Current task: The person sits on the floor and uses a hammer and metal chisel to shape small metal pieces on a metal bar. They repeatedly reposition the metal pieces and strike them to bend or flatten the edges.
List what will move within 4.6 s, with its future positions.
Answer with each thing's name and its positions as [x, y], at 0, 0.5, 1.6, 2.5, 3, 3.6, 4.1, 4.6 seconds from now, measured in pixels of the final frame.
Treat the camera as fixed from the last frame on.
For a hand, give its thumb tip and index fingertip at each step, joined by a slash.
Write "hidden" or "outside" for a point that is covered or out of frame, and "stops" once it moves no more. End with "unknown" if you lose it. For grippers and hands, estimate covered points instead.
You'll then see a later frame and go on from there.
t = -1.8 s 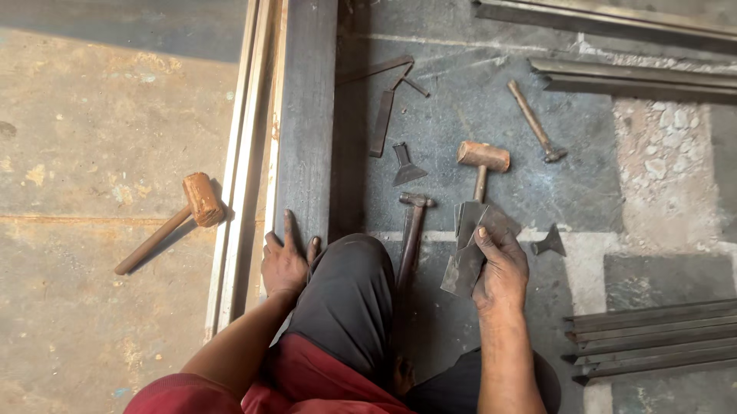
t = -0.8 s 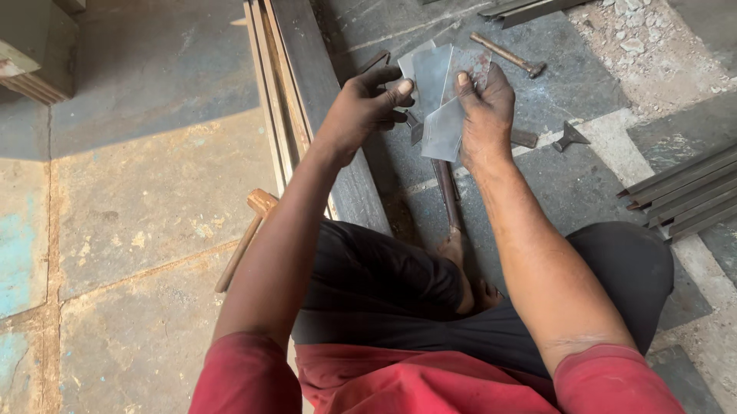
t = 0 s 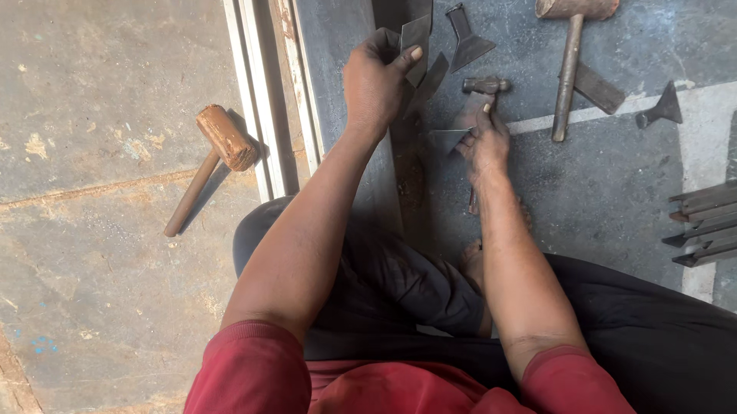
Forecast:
wooden mallet with grey handle: [573, 29] [573, 29] outside [410, 77] [424, 42] [410, 80] [446, 42] [476, 67]
bunch of small sheet metal pieces: [447, 140] [441, 169] stops
kite-shaped sheet metal piece: [416, 44] [382, 60] [365, 64] [375, 64] [372, 60] [376, 69] [369, 44] [367, 63]
left hand: [416, 49]/[405, 54] [371, 63]/[372, 38] [351, 77]/[331, 81] [361, 74]/[337, 71] [345, 86]/[337, 81] [344, 70]/[334, 60] [347, 46]/[336, 37] [362, 43]/[339, 55]
right hand: [486, 108]/[474, 105] [535, 120]/[549, 123] [461, 135]/[515, 83] [439, 187]/[468, 139] [431, 185]/[465, 138] [426, 191]/[458, 143] [433, 196]/[470, 141] [445, 231]/[490, 166]

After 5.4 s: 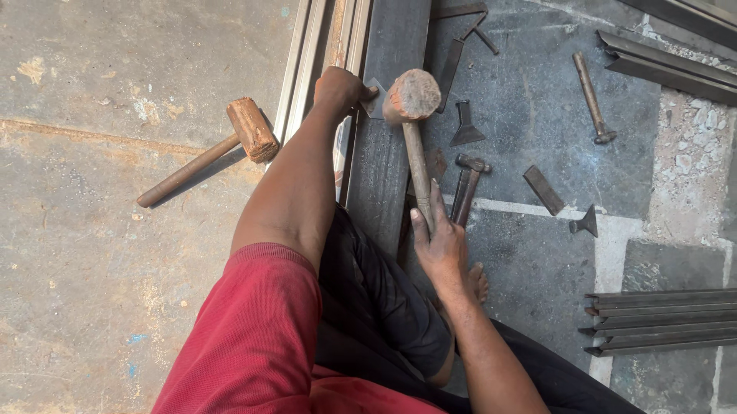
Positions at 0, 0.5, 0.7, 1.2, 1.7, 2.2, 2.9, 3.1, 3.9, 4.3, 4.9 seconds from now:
wooden mallet with grey handle: [411, 113] [418, 111] [410, 140] [400, 190] [430, 157] [449, 146] [445, 142] [476, 131] [500, 154] [433, 152] [414, 158]
kite-shaped sheet metal piece: [374, 100] [379, 98] [360, 96] [409, 107] [375, 124] [362, 128] [359, 133] [359, 134] [357, 138] [354, 142] [358, 137]
left hand: [376, 92]/[359, 99] [375, 95]/[354, 96] [352, 67]/[343, 59] [403, 108]/[412, 101] [368, 122]/[375, 105] [348, 140]/[358, 120] [343, 143]/[354, 125] [343, 143]/[354, 127] [341, 146]/[349, 131] [341, 150]/[351, 134] [343, 142]/[347, 130]
right hand: [416, 214]/[441, 184] [415, 210]/[440, 182] [412, 235]/[434, 208] [407, 290]/[425, 262] [407, 243]/[406, 243] [412, 217]/[420, 218] [409, 211]/[415, 212] [428, 205]/[436, 204] [438, 199]/[448, 198] [397, 213]/[409, 213] [384, 223]/[399, 218]

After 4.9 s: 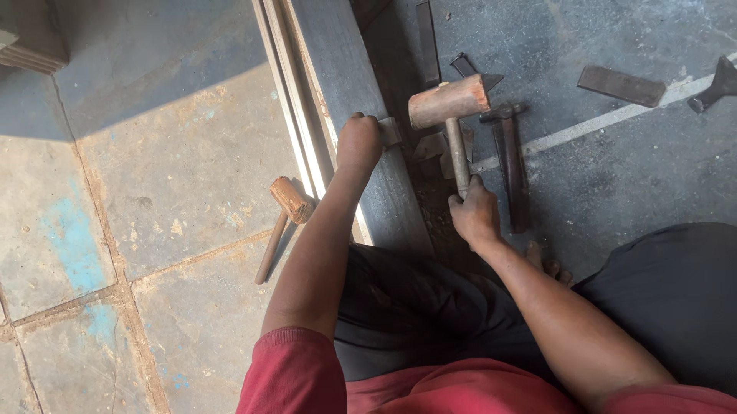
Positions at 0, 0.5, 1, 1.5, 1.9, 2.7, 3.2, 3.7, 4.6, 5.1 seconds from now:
wooden mallet with grey handle: [450, 115] [427, 123] [552, 88] [640, 59] [460, 138] [481, 106] [429, 122] [478, 101] [479, 73] [436, 87]
kite-shaped sheet metal piece: [388, 131] [384, 133] [387, 131] [386, 134] [383, 135] [375, 131] [380, 134] [384, 131] [376, 131] [368, 137]
left hand: [377, 146]/[374, 133] [378, 146]/[373, 135] [378, 146]/[373, 130] [374, 145]/[371, 132] [376, 139]/[370, 129] [369, 133]/[354, 103] [375, 139]/[339, 133] [379, 133]/[342, 132] [375, 132]/[348, 143] [365, 138]/[350, 145]
right hand: [452, 196]/[468, 183] [453, 197]/[469, 181] [474, 174]/[489, 165] [517, 144]/[535, 141] [455, 207]/[464, 198] [474, 194]/[476, 191] [451, 202]/[446, 215] [459, 195]/[459, 204] [469, 189]/[468, 199] [454, 193]/[471, 188]

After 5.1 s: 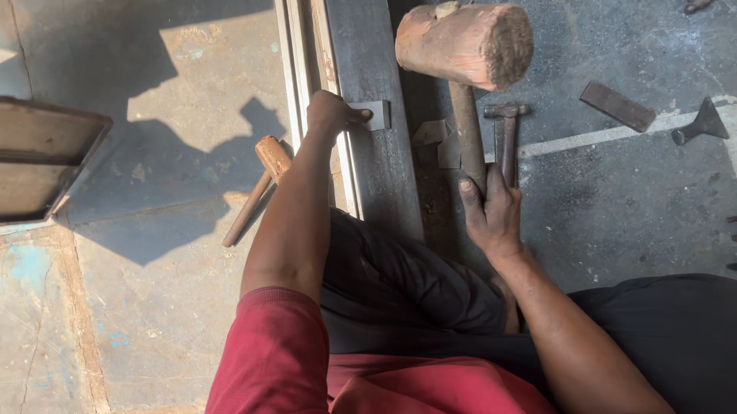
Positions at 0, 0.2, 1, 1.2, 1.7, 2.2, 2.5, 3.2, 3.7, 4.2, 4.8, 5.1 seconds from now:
wooden mallet with grey handle: [462, 71] [460, 104] [391, 72] [373, 70] [546, 68] [594, 81] [414, 97] [395, 51] [477, 77] [431, 27] [418, 57] [400, 110]
kite-shaped sheet metal piece: [372, 115] [374, 116] [380, 112] [384, 114] [388, 111] [388, 111] [388, 118] [387, 114] [391, 107] stops
left hand: [370, 116]/[352, 120] [370, 117]/[351, 122] [364, 108]/[353, 124] [368, 112]/[355, 127] [370, 113]/[356, 124] [372, 112]/[358, 124] [373, 114]/[359, 127] [369, 118]/[354, 126] [373, 108]/[362, 117] [372, 108]/[360, 121] [376, 104]/[361, 118] [375, 98]/[366, 112]
right hand: [463, 183]/[476, 182] [462, 191]/[488, 164] [445, 167]/[466, 143] [436, 172]/[450, 125] [477, 178]/[496, 172] [486, 179]/[510, 165] [460, 184]/[477, 174] [455, 174]/[479, 148] [476, 166]/[498, 151] [460, 175]/[472, 173] [457, 192]/[474, 187] [453, 192]/[474, 186]

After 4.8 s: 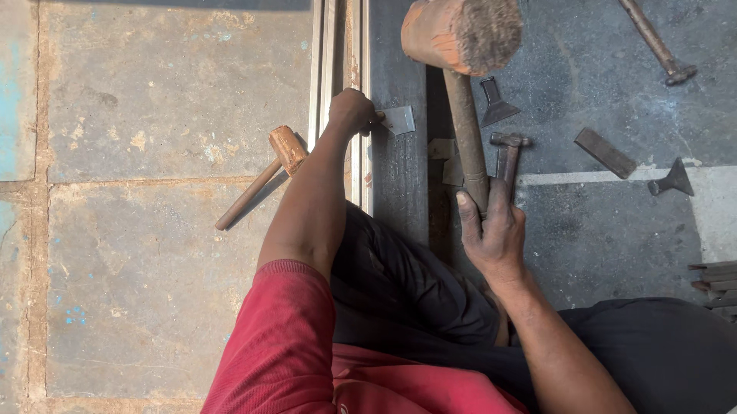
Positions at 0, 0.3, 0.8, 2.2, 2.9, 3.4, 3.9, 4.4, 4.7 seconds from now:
wooden mallet with grey handle: [458, 63] [428, 113] [438, 91] [475, 203] [445, 205] [445, 205] [495, 212] [479, 166] [486, 77]
kite-shaped sheet metal piece: [397, 120] [398, 119] [396, 118] [382, 60] [371, 52] [381, 39] [390, 49] stops
kite-shaped sheet metal piece: hidden hidden hidden hidden hidden [416, 110] [402, 118] [401, 110] [396, 110]
left hand: [383, 118]/[367, 130] [383, 112]/[373, 124] [378, 113]/[367, 125] [381, 63]/[377, 55] [351, 40]/[346, 36] [399, 68]/[386, 62] [398, 137]/[394, 96] [393, 124]/[395, 94] [386, 124]/[386, 101]
right hand: [464, 200]/[478, 197] [456, 202]/[475, 198] [452, 189]/[470, 189] [488, 281]/[495, 291] [465, 182]/[463, 169] [436, 113]/[434, 118] [496, 246]/[529, 237] [478, 208]/[494, 211] [459, 166]/[489, 136]

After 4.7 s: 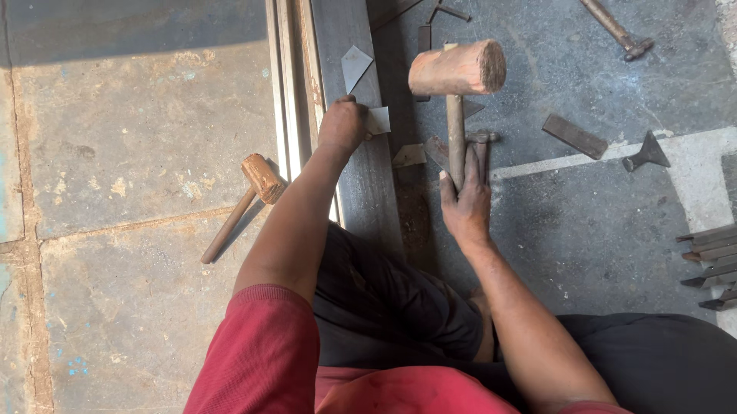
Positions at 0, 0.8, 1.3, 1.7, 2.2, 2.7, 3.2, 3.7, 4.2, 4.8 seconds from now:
wooden mallet with grey handle: [455, 86] [554, 107] [570, 81] [460, 115] [564, 110] [618, 98] [498, 118] [439, 146] [449, 175] [452, 173]
left hand: [368, 134]/[366, 112] [365, 143]/[365, 126] [370, 140]/[367, 122] [372, 141]/[372, 117] [368, 144]/[365, 126] [368, 143]/[366, 125] [367, 139]/[365, 121] [370, 133]/[367, 117] [373, 109]/[370, 88] [372, 110]/[347, 88]
right hand: [441, 173]/[468, 141] [463, 161]/[477, 154] [501, 125]/[513, 129] [443, 187]/[455, 178] [469, 173]/[495, 157] [520, 157]/[535, 152] [456, 186]/[466, 178] [425, 214]/[433, 206] [444, 231]/[451, 230] [454, 211]/[457, 216]

